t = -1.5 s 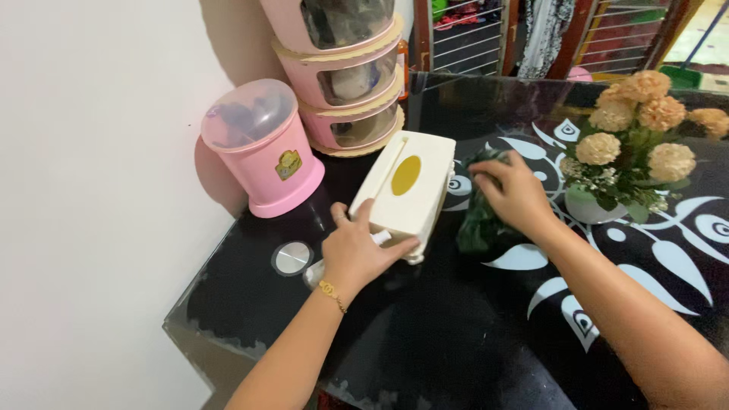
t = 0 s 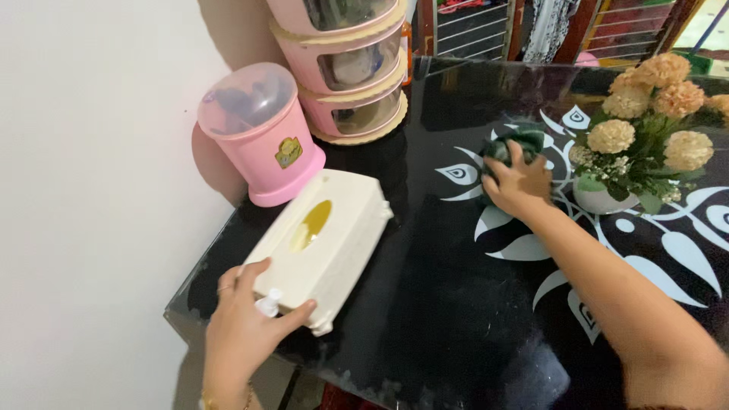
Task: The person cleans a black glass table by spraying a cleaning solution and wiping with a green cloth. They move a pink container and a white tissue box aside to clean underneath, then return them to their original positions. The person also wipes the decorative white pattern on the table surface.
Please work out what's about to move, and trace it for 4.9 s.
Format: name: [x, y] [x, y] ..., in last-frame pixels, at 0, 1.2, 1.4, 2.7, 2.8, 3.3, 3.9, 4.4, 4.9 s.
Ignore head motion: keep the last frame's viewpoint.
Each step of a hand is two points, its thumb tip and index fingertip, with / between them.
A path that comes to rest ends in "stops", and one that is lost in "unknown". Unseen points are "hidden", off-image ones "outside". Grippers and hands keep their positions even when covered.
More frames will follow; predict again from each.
white tissue box: [321, 245] [200, 256] [190, 254] [240, 256] stops
green cloth: [509, 154] [415, 138] [330, 219] [454, 286] [542, 234] [574, 237] [591, 290] [667, 229] [485, 215]
small clear spray bottle: [265, 307] [182, 319] [196, 318] [416, 226] [423, 230] [447, 240] [548, 200] hidden hidden
white vase of peach flowers: [636, 142] [636, 142] [636, 142] [636, 142] [636, 142] [636, 142] [636, 142] [645, 146] [446, 125]
left hand: [316, 303]/[264, 262] [207, 306]/[143, 292] [223, 297]/[151, 285] [443, 229]/[420, 218] [451, 221]/[432, 209] [476, 212]/[479, 208] [575, 215]/[541, 186] [603, 202]/[585, 164] [437, 188]/[416, 161]
right hand: [484, 181]/[478, 164] [410, 167]/[394, 147] [361, 264]/[331, 248] [499, 334]/[461, 319] [557, 285]/[524, 257] [579, 288]/[552, 249] [618, 355]/[585, 320] [656, 209]/[667, 176] [474, 195]/[473, 160]

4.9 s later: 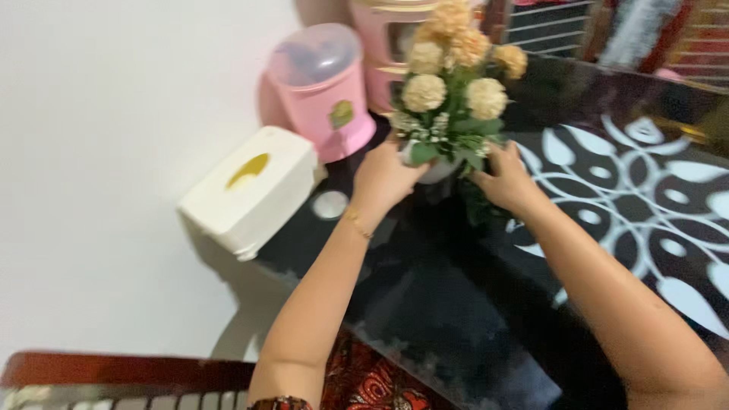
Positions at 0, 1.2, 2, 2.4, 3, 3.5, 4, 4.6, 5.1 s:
green cloth: [481, 196] [376, 181] [598, 153] [571, 174] [519, 188] [489, 209] [401, 242] [395, 226] [428, 188]
small clear spray bottle: hidden hidden [401, 188] [425, 196] [396, 206] [384, 204] [360, 200] hidden hidden
white vase of peach flowers: [447, 102] [195, 129] [194, 115] stops
left hand: [431, 162]/[414, 135] [247, 184]/[199, 191] [433, 175]/[403, 201] [463, 185]/[439, 206] [443, 186]/[423, 204] [437, 176]/[422, 198] [400, 179]/[385, 195] [368, 159]/[364, 190] [360, 167]/[352, 198]
right hand: [472, 176]/[473, 142] [404, 210]/[380, 192] [568, 179]/[571, 156] [561, 206]/[562, 183] [525, 219]/[511, 197] [505, 239]/[492, 218] [425, 266]/[413, 251] [419, 254]/[409, 237] [437, 210]/[429, 191]

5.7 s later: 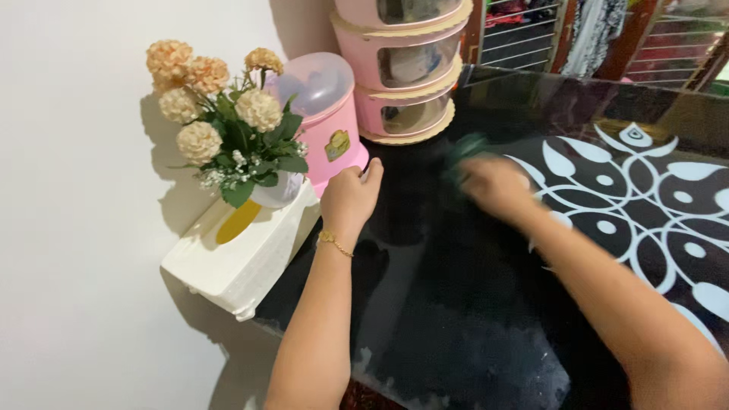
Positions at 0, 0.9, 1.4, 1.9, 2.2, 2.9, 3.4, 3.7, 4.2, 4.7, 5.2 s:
green cloth: [467, 162] [386, 223] [423, 186] [419, 220] [496, 154] [441, 185] [419, 210] [429, 158] [408, 169] [465, 169] [534, 177]
small clear spray bottle: hidden hidden hidden hidden hidden [372, 236] [364, 238] [368, 241] [359, 242] [372, 242] [387, 246]
left hand: [376, 162]/[363, 191] [376, 161]/[363, 187] [384, 172]/[380, 204] [401, 186]/[390, 220] [396, 181]/[392, 216] [398, 182]/[394, 216] [390, 185]/[384, 218] [393, 185]/[386, 219] [385, 186]/[377, 219] [404, 185]/[395, 216] [430, 203]/[406, 235]
right hand: [466, 188]/[462, 168] [399, 240]/[384, 218] [432, 210]/[427, 192] [428, 231]/[418, 219] [488, 168]/[489, 157] [452, 208]/[444, 173] [434, 233]/[427, 207] [423, 183]/[425, 159] [402, 201]/[401, 179] [458, 191]/[464, 165] [521, 202]/[529, 177]

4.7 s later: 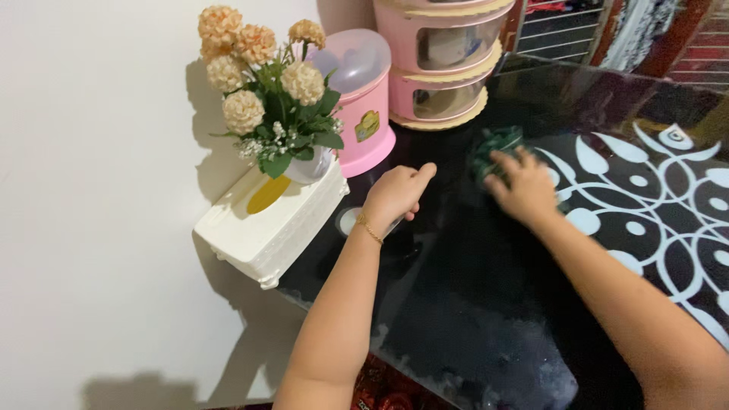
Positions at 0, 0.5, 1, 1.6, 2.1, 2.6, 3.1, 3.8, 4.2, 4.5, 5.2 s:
green cloth: [496, 156] [568, 170] [599, 179] [559, 191] [586, 162] [599, 175] [552, 171] [481, 158] [437, 162] [369, 271] [370, 322]
small clear spray bottle: [394, 223] [409, 228] [431, 223] [430, 224] [407, 202] [406, 200] [406, 203] [373, 197] [372, 206] [336, 225] [316, 318]
left hand: [433, 167]/[419, 199] [457, 188]/[429, 219] [476, 202]/[443, 229] [475, 209]/[461, 204] [481, 181]/[441, 196] [476, 188]/[443, 196] [475, 194]/[445, 203] [432, 170]/[400, 186] [441, 172]/[406, 189] [401, 179]/[366, 208] [369, 275]/[339, 305]
right hand: [486, 179]/[494, 152] [551, 195]/[562, 170] [582, 192]/[596, 173] [543, 211]/[552, 189] [568, 178]/[579, 156] [589, 178]/[599, 159] [542, 181]/[554, 160] [464, 183]/[473, 166] [434, 193]/[440, 181] [385, 292]/[374, 267] [381, 343]/[367, 316]

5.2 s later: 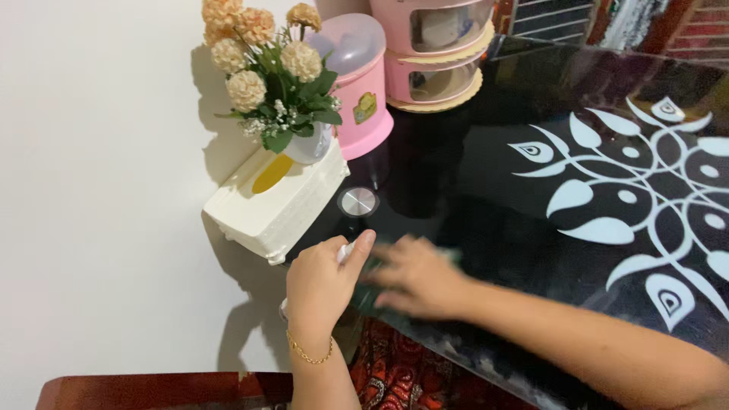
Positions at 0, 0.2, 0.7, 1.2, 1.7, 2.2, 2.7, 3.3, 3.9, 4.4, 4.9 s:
green cloth: [374, 285] [481, 184] [575, 231] [671, 300] outside outside outside [590, 292] [708, 201] [599, 205] [687, 152]
small clear spray bottle: [321, 277] [339, 282] [396, 301] [470, 315] [525, 309] [577, 312] [624, 236] [563, 186] [553, 181] [539, 168] [518, 153]
left hand: [370, 235]/[343, 267] [392, 245]/[359, 279] [465, 277]/[421, 301] [552, 321]/[497, 325] [611, 335]/[543, 331] [672, 371]/[608, 344] outside/[665, 255] [642, 185]/[600, 188] [625, 177]/[584, 188] [611, 160]/[572, 170] [585, 138]/[546, 154]
right hand: [385, 304]/[370, 279] [462, 208]/[463, 180] [568, 250]/[570, 217] [656, 338]/[666, 302] [723, 376]/outside outside [714, 404]/outside [602, 325]/[596, 287] [688, 218]/[708, 191] [595, 231]/[594, 205] [659, 170]/[674, 153]

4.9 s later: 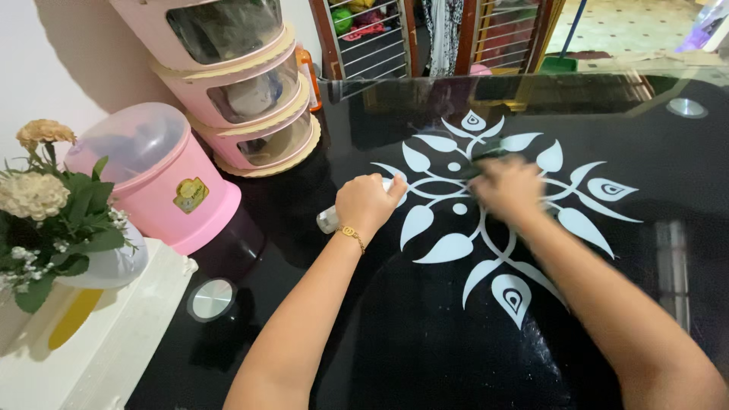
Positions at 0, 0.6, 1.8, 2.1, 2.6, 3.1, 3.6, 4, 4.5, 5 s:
green cloth: [487, 163] [502, 159] [367, 137] [317, 153] [333, 144] [357, 158] [431, 221] [382, 318] [456, 302] [625, 343]
small clear spray bottle: [353, 205] [324, 201] [242, 211] [242, 216] [231, 224] [240, 212] [315, 199] [364, 214] [392, 237] [451, 292]
left hand: [400, 178]/[380, 198] [369, 165]/[348, 186] [270, 146]/[264, 174] [271, 146]/[266, 172] [260, 147]/[256, 175] [282, 134]/[274, 163] [364, 152]/[344, 178] [421, 185]/[394, 201] [459, 220]/[427, 231] [540, 312]/[485, 306]
right hand: [474, 183]/[481, 165] [481, 160]/[494, 140] [363, 159]/[362, 140] [318, 182]/[317, 161] [318, 171]/[322, 151] [345, 178]/[344, 153] [435, 250]/[427, 221] [397, 360]/[378, 330] [457, 354]/[449, 318] [584, 361]/[602, 338]

